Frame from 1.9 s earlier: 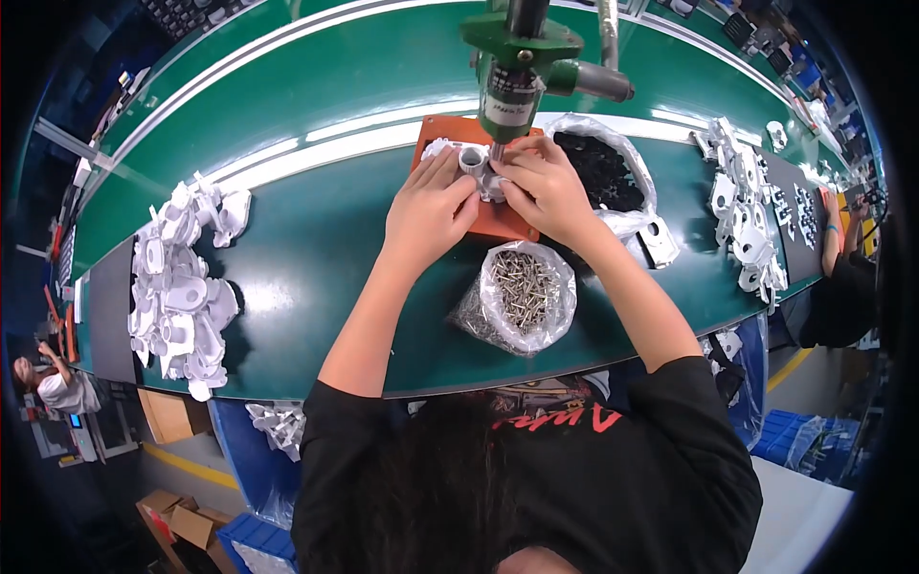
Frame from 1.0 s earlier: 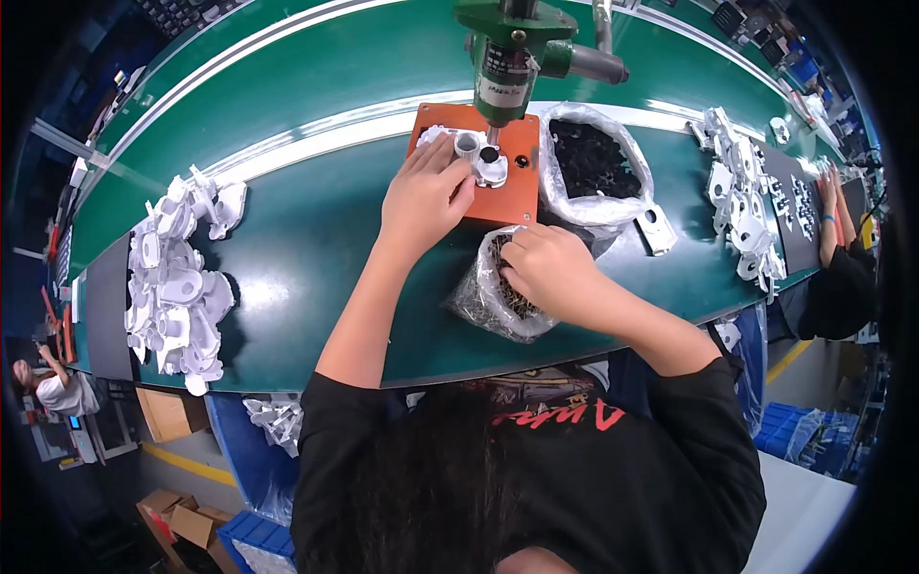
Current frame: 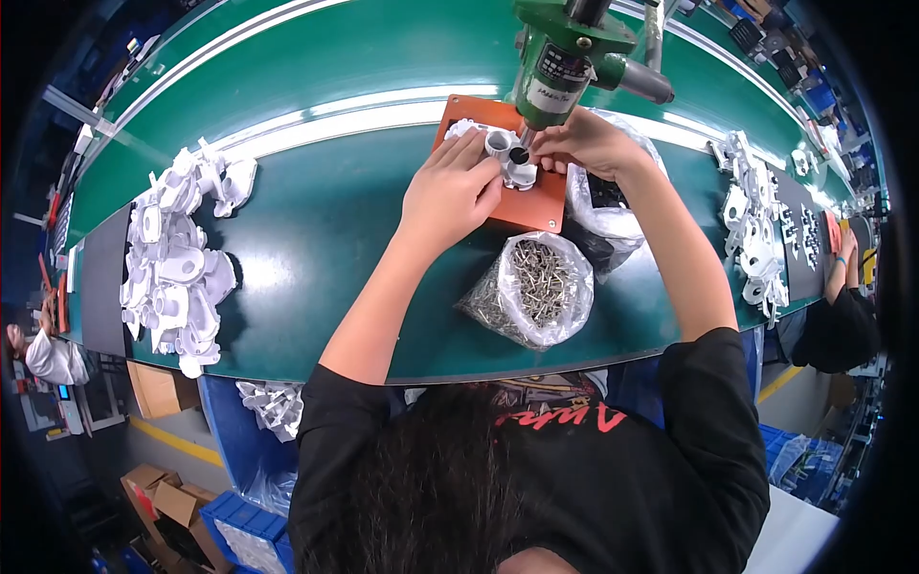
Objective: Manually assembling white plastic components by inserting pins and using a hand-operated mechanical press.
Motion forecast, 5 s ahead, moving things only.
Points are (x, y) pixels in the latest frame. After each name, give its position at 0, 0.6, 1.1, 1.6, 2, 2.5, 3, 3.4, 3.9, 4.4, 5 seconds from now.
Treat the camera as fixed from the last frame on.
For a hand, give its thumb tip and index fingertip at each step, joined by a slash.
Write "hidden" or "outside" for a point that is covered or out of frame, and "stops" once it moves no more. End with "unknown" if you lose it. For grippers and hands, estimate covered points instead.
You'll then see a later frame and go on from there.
white plastic housing assembly: (500, 152) (511, 153) (502, 159) (490, 158) (413, 90) (396, 47) (396, 47) (396, 47) (396, 47) (396, 47) hidden
metal press lever: (653, 34) (650, 24) (641, 175) (667, 27) (653, 34) stops
white plastic housing shell: hidden hidden hidden hidden hidden hidden hidden (168, 213) (544, 232) (598, 273) (577, 271)
white plastic plate with hole: hidden hidden hidden hidden hidden hidden (724, 259) (754, 258) (643, 291) (607, 282) (617, 286)
left hand: (494, 176)/(489, 169) (507, 175)/(507, 161) (502, 182)/(500, 167) (493, 159)/(487, 121) (456, 108)/(442, 68) (222, 242)/(192, 230) (168, 256)/(155, 266) (165, 235)/(168, 220) (543, 284)/(516, 205) (565, 296)/(566, 269) (549, 289)/(548, 274)
right hand: (531, 148)/(524, 140) outside (671, 388)/(683, 352) outside (708, 198)/(723, 185) (734, 228)/(745, 220) (718, 274)/(728, 243) (741, 264)/(757, 238) (664, 302)/(666, 238) (620, 310)/(637, 258) (618, 311)/(603, 296)

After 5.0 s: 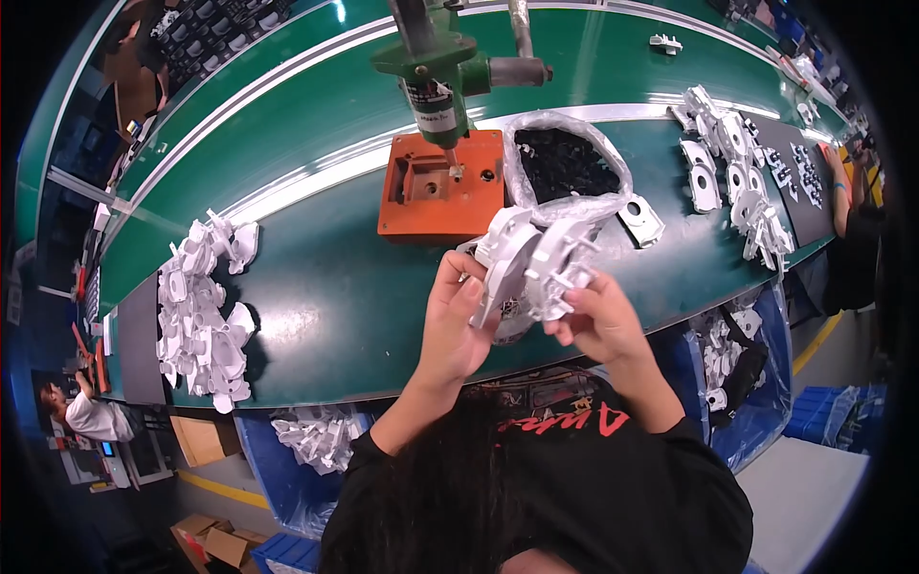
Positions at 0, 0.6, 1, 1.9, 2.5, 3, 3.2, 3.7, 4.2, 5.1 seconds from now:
white plastic housing shell: (498, 261) (504, 253) (495, 265) (441, 173) stops
white plastic plate with hole: (557, 268) (532, 272) (523, 274) (452, 185) (458, 193) stops
left hand: (467, 281)/(478, 270) (482, 290)/(487, 271) (508, 311)/(480, 278) (433, 195)/(425, 185) (439, 197)/(434, 187) stops
right hand: (562, 292)/(546, 281) (535, 296)/(520, 292) (524, 297)/(516, 300) (576, 179)/(577, 179) (472, 166)/(476, 165) (480, 179)/(489, 170) (493, 263)/(491, 254) (484, 270)/(479, 256) (482, 269)/(478, 259) (485, 273)/(483, 265)

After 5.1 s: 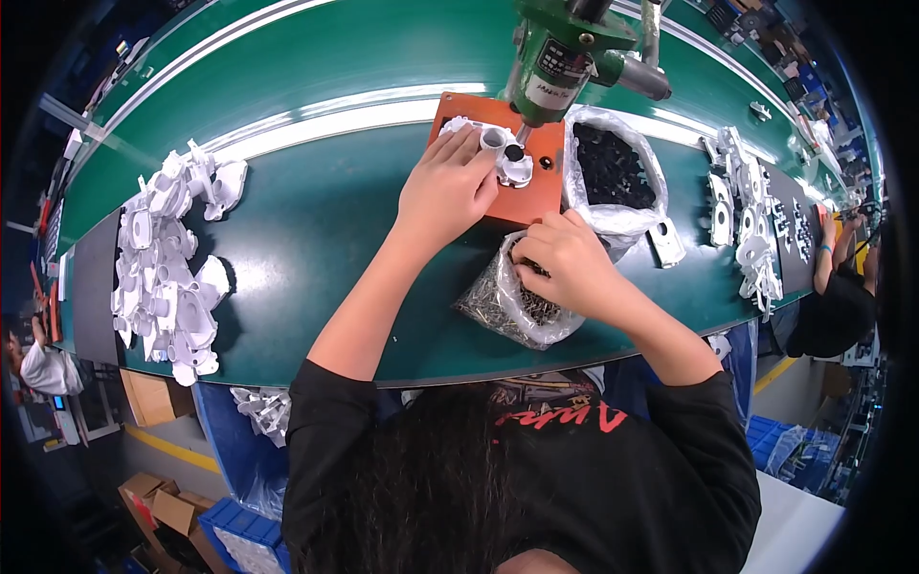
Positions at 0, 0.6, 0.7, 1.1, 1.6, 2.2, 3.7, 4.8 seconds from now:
small metal pin: hidden (528, 259) (534, 260) (553, 208) (536, 160) (522, 148) (520, 148) hidden
right hand: (524, 268)/(526, 259) (540, 266)/(540, 259) (544, 260)/(545, 252) (564, 211)/(558, 205) (545, 153)/(550, 133) (526, 148)/(531, 127) (532, 159)/(523, 146) (565, 188)/(546, 161)

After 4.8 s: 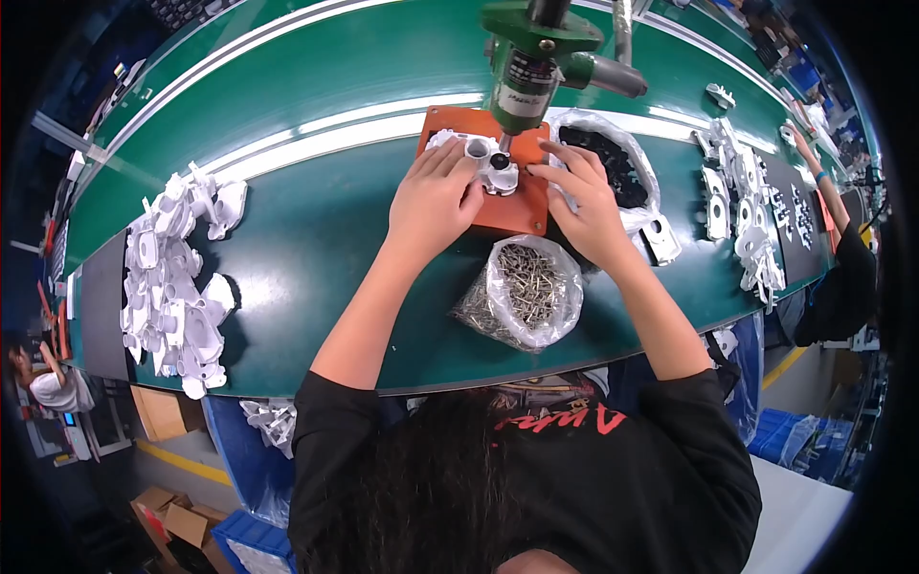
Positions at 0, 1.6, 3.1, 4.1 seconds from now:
metal press lever: (622, 30) (642, 13) (621, 13) (621, 13)
white plastic housing shell: (481, 158) (487, 155) hidden (324, 120)
white plastic plate with hole: (498, 182) (502, 178) hidden (325, 136)
white plastic plate with hole: (715, 217) (715, 217) (714, 213) (696, 198)
left hand: (474, 180)/(467, 169) (480, 165)/(467, 134) (291, 204)/(258, 190) (167, 209)/(158, 209)
right hand: (554, 191)/(532, 166) outside (708, 226)/(728, 217) (685, 207)/(701, 204)

